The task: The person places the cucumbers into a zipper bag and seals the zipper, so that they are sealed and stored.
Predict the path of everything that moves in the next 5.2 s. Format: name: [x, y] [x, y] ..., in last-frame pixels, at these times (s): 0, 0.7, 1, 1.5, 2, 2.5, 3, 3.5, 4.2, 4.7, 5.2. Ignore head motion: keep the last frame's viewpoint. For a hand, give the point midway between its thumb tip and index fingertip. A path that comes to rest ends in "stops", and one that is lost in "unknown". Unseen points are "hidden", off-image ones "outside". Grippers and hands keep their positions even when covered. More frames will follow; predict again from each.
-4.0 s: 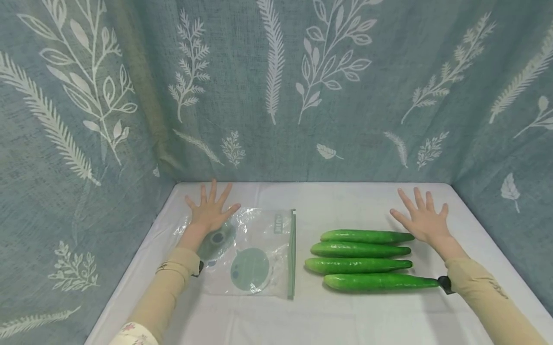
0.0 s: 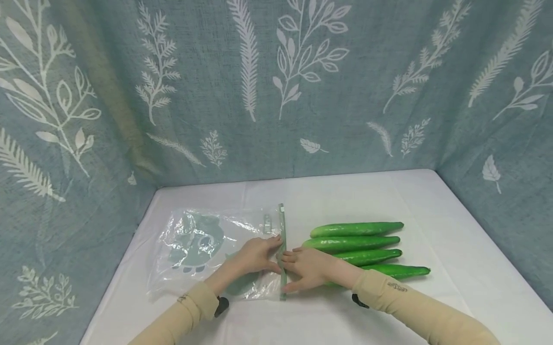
left hand: [272, 252] [267, 246] [262, 244] [254, 246] [252, 242] [250, 242] [255, 240] stops
right hand: [270, 270] [267, 266] [268, 261] [269, 264] [269, 263] [268, 262] [267, 261] [278, 248] [314, 234] [355, 211] [376, 213]

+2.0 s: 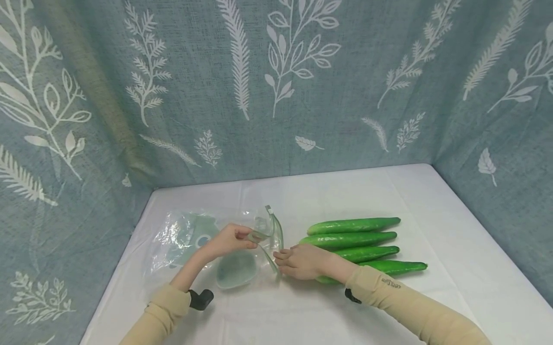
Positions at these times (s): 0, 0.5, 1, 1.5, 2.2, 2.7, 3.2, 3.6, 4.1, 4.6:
right hand: [265, 262] [265, 261] [264, 260] [275, 246] [310, 231] [351, 208] [372, 209] [374, 220] [376, 223] [378, 223]

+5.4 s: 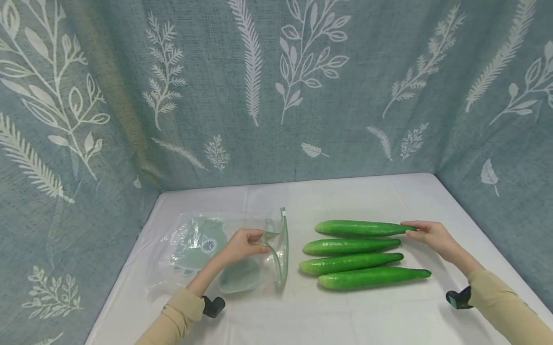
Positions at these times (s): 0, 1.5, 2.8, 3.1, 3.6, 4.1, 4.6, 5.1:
green cucumber: [363, 228] [339, 229] [312, 244] [301, 250] [287, 256] [279, 257] [267, 259] [258, 265]
left hand: [260, 239] [261, 235] [265, 232] stops
right hand: [388, 225] [368, 224] [336, 233] [329, 237] [318, 242] [308, 243] [295, 247] [283, 252]

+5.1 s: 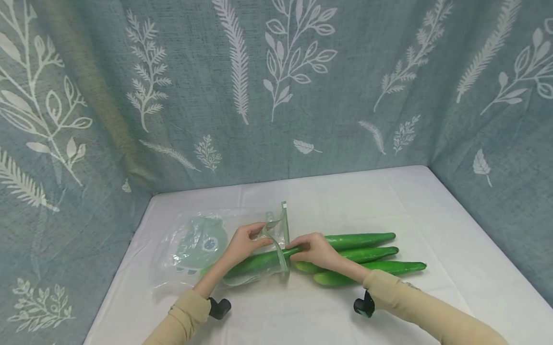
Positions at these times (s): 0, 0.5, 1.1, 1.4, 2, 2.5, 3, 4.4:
green cucumber: [251, 265] [244, 268] stops
right hand: [277, 251] [272, 258] [270, 258] [271, 256] [280, 253] [294, 248] [311, 242] [359, 223]

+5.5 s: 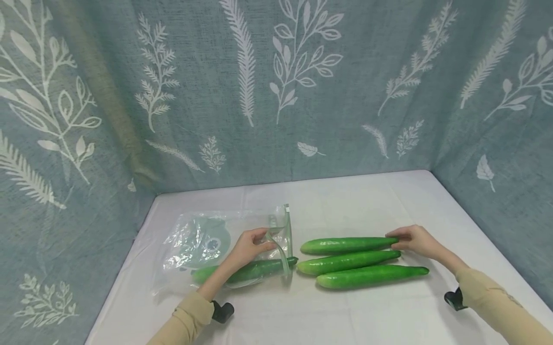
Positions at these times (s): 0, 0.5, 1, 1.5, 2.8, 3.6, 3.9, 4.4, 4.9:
green cucumber: [348, 244] [349, 244] [349, 245] [349, 241] [348, 228] [335, 234] [331, 235] [318, 242] [308, 246]
right hand: [373, 239] [375, 240] [374, 240] [376, 233] [379, 227] [368, 229] [362, 229] [349, 230] [338, 233]

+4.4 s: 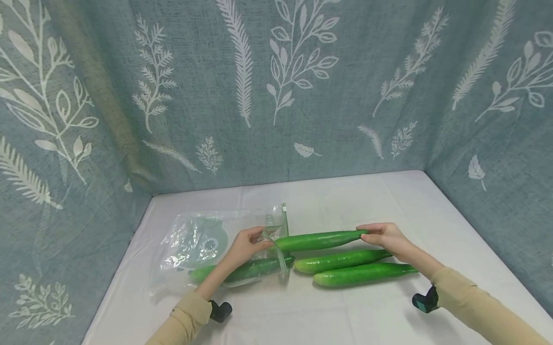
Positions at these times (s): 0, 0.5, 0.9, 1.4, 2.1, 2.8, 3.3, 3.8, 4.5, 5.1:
green cucumber: [314, 241] [305, 245] [299, 248] [288, 250] [271, 252] [257, 255] [246, 256] stops
right hand: [345, 230] [334, 232] [330, 234] [318, 239] [302, 245] [287, 247] [276, 251] [274, 250] [278, 248] [282, 248]

